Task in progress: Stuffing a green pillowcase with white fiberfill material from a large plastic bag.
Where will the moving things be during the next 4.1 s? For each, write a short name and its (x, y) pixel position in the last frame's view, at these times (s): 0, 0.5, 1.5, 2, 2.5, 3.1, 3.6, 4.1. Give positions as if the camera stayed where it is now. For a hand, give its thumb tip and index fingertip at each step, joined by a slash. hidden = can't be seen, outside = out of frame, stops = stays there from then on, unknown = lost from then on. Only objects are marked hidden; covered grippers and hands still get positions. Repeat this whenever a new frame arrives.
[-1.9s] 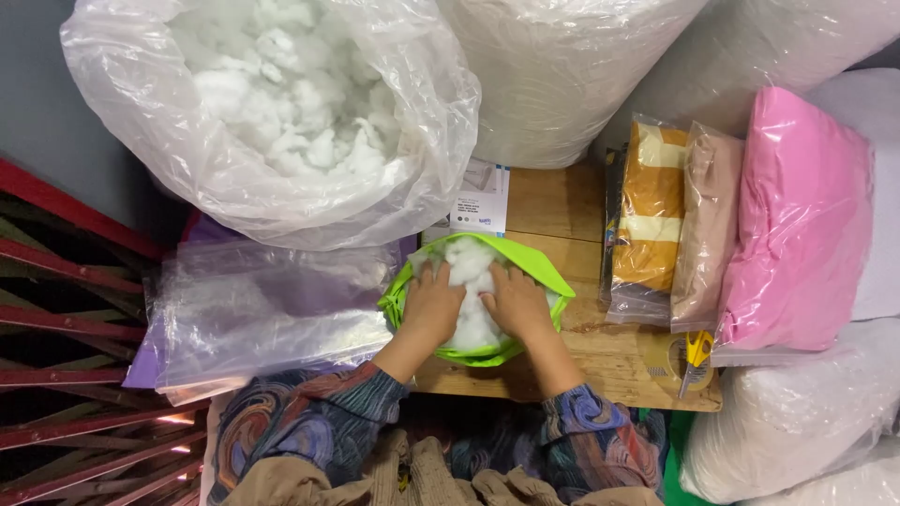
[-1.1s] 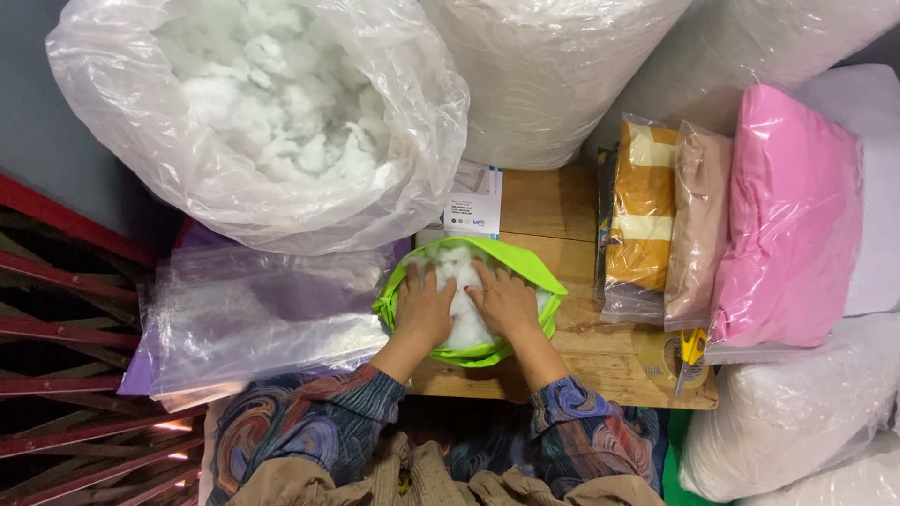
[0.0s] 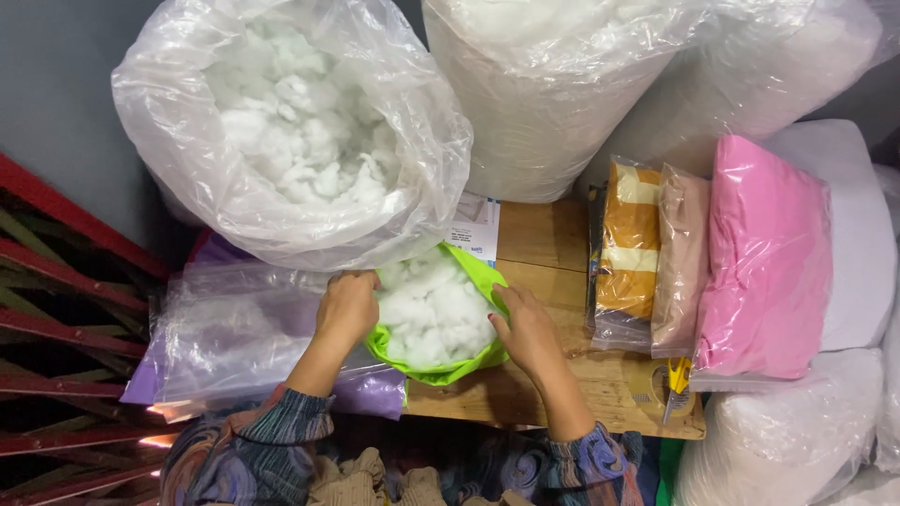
small clump of white fiberfill: hidden hidden hidden hidden hidden (297, 125) (417, 206) (460, 298)
left hand: (367, 293)/(376, 290) (421, 346)/(419, 307) (420, 403)/(425, 384) (457, 304)/(452, 291) (331, 188)/(318, 166) (312, 122)/(308, 129) (421, 247)/(416, 245) (437, 309)/(436, 314)
right hand: (492, 319)/(495, 286) (459, 338)/(447, 299) (450, 400)/(444, 375) (438, 293)/(427, 272) (287, 144)/(282, 106) (323, 146)/(317, 144) (436, 217)/(437, 191) (486, 294)/(486, 291)

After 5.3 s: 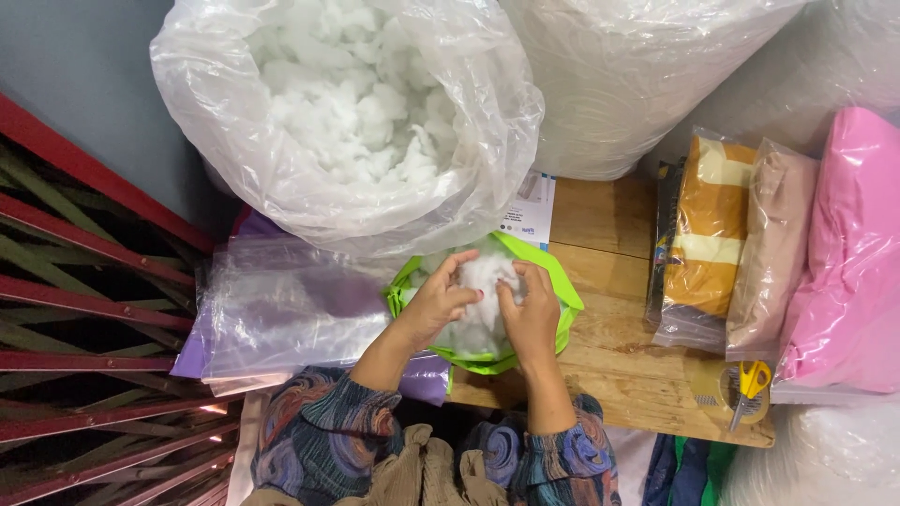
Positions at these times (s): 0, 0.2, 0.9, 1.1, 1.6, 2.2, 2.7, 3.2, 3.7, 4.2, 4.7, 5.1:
green pillowcase: (484, 304) (484, 304) (484, 304) (484, 304) (484, 304) (484, 304) (484, 304) (484, 304) (490, 314) (499, 302) (496, 291) (503, 291)
left hand: (485, 295)/(481, 252) (492, 314)/(482, 251) (478, 293)/(487, 277) (479, 290)/(483, 274) (483, 296)/(482, 260) (468, 308)/(487, 276) (465, 297)/(484, 270) (474, 291)/(483, 265) (474, 311)/(488, 286) (468, 296)/(481, 264) (460, 297)/(459, 286) (466, 278)/(472, 263)
right hand: (500, 288)/(511, 274) (497, 287)/(507, 272) (477, 310)/(494, 263) (495, 301)/(500, 286) (510, 295)/(520, 266) (499, 313)/(489, 284) (490, 324)/(502, 268) (499, 303)/(497, 288) (518, 314)/(520, 301) (506, 300)/(499, 278) (497, 295)/(496, 284) (504, 294)/(506, 264)

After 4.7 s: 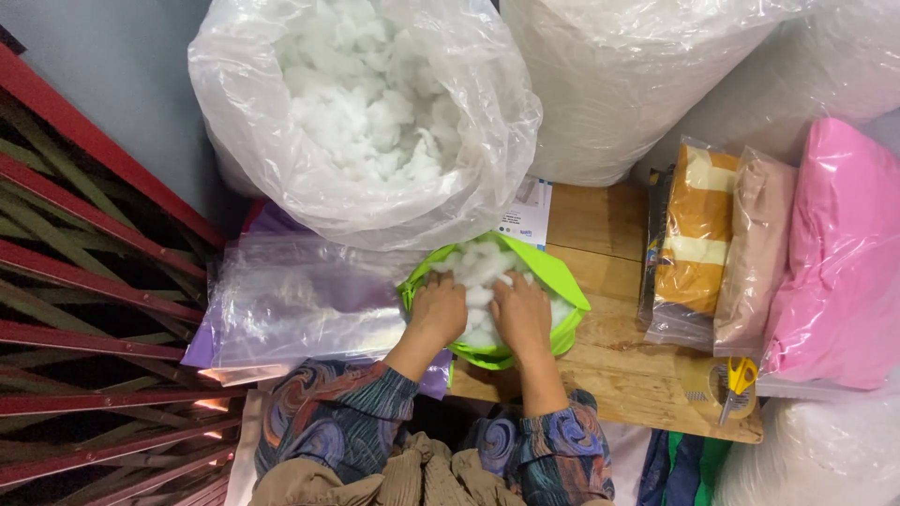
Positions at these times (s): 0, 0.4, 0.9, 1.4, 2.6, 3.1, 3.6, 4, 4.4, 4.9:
left hand: (458, 303)/(457, 293) (465, 284)/(470, 269) (465, 312)/(475, 293) (489, 309)/(494, 278) (487, 311)/(488, 292) (426, 287)/(418, 265) (425, 287)/(428, 292) (484, 312)/(483, 298) (474, 317)/(466, 284) (483, 320)/(488, 304)
right hand: (493, 302)/(493, 291) (501, 299)/(503, 271) (486, 305)/(501, 278) (511, 304)/(511, 287) (522, 309)/(532, 300) (478, 301)/(489, 267) (451, 318)/(437, 304) (492, 317)/(490, 292) (508, 296)/(525, 289) (503, 318)/(507, 291)

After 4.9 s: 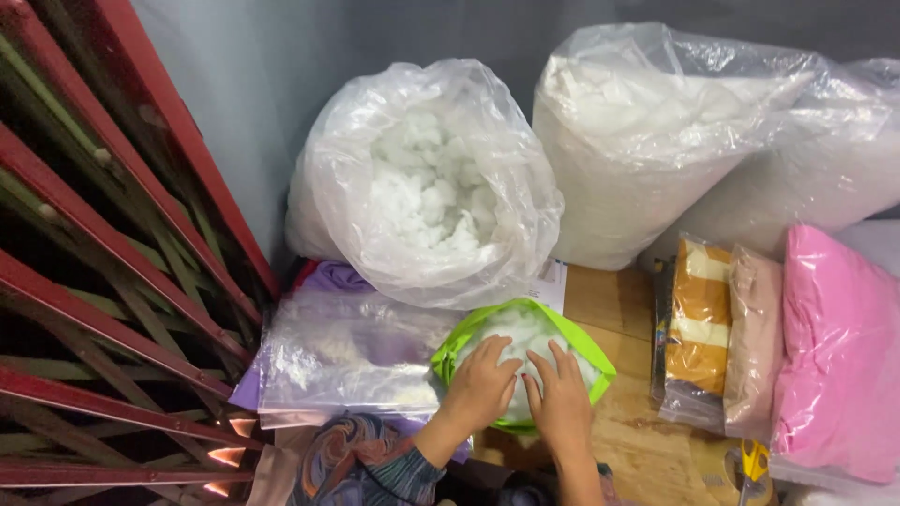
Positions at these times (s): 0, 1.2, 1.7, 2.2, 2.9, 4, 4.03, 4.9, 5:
large clump of white fiberfill: hidden (399, 195) (411, 192) (405, 202) (446, 187) (444, 158) (453, 152) (539, 163) (548, 162)
left hand: (512, 378)/(517, 364) (426, 210)/(376, 216) (422, 213)/(384, 220) (397, 198)/(398, 211) (460, 202)/(466, 214) (434, 162)/(440, 173) (438, 162)/(441, 172) (478, 185)/(471, 136) (455, 166)/(444, 114)
right hand: (527, 380)/(531, 354) (387, 210)/(416, 178) (418, 213)/(426, 213) (403, 220)/(416, 210) (470, 206)/(483, 194) (454, 180)/(461, 177) (465, 178)/(467, 175) (528, 174)/(540, 159) (544, 170)/(557, 158)

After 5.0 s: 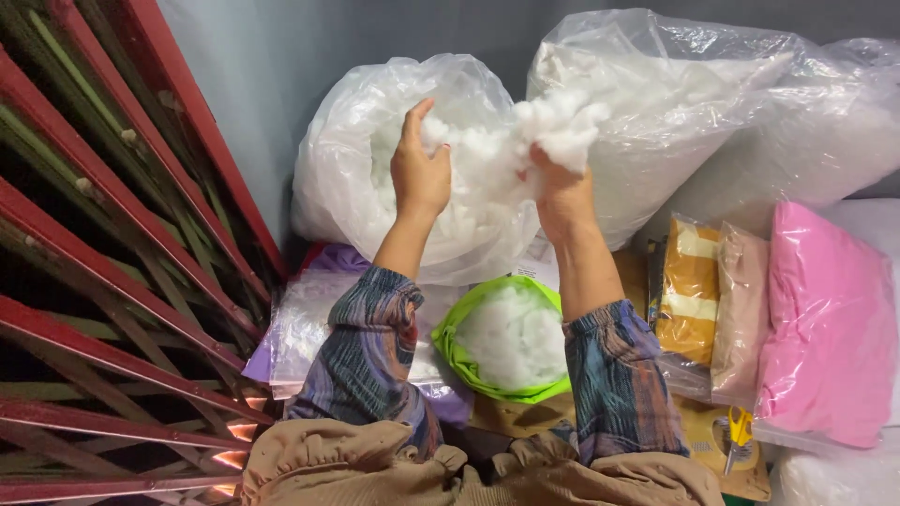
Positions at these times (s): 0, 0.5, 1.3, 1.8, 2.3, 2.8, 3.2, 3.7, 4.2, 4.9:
large clump of white fiberfill: (534, 139) (549, 154) (505, 203) (592, 240) (552, 315) (517, 337) (523, 335) (511, 330) (501, 326) (536, 333)
left hand: (444, 143)/(432, 92) (501, 179)/(463, 180) (477, 199)/(465, 171) (442, 159)/(390, 114) (503, 220)/(490, 173) (505, 350)/(509, 314) (499, 329)/(503, 309) (493, 342)/(498, 327) (491, 316)/(486, 313) (479, 325)/(497, 308)
right hand: (531, 146)/(544, 135) (545, 157)/(555, 153) (518, 206)/(528, 198) (579, 237)/(588, 228) (549, 316)/(547, 309) (512, 360)/(524, 313) (554, 336)/(556, 321) (535, 328)/(537, 318) (519, 356)/(510, 315) (571, 331)/(591, 309)

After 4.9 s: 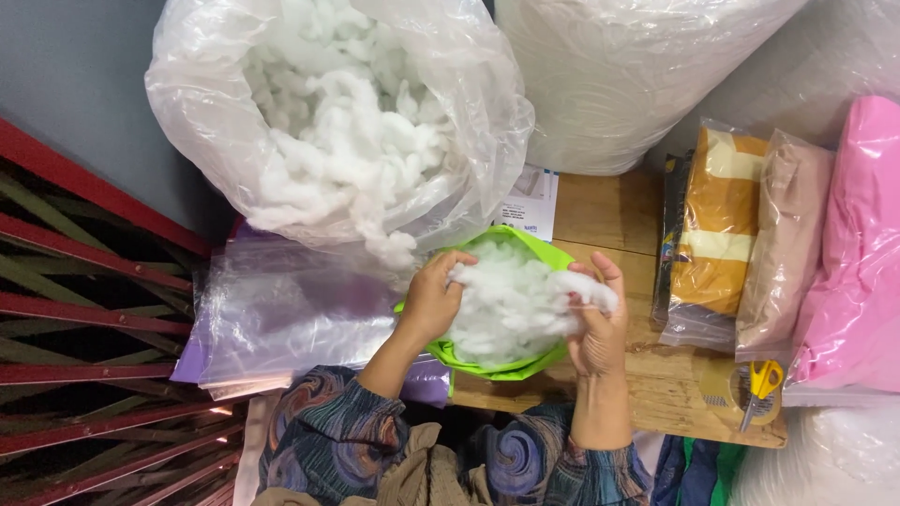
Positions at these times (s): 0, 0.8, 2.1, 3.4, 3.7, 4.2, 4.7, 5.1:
large clump of white fiberfill: (527, 291) (499, 300) (510, 283) (503, 286) hidden hidden hidden hidden
left hand: (456, 287)/(476, 264) (493, 281)/(496, 265) (469, 295)/(471, 266) (496, 314)/(487, 278) (486, 339)/(477, 296) (498, 327)/(500, 278) (485, 322)/(480, 273) (501, 300)/(496, 282)
right hand: (571, 290)/(599, 255) (496, 307)/(504, 269) (562, 275)/(571, 265) (531, 312)/(522, 282) (562, 313)/(554, 284) (518, 352)/(515, 292) (515, 303)/(538, 268) (523, 314)/(518, 278)

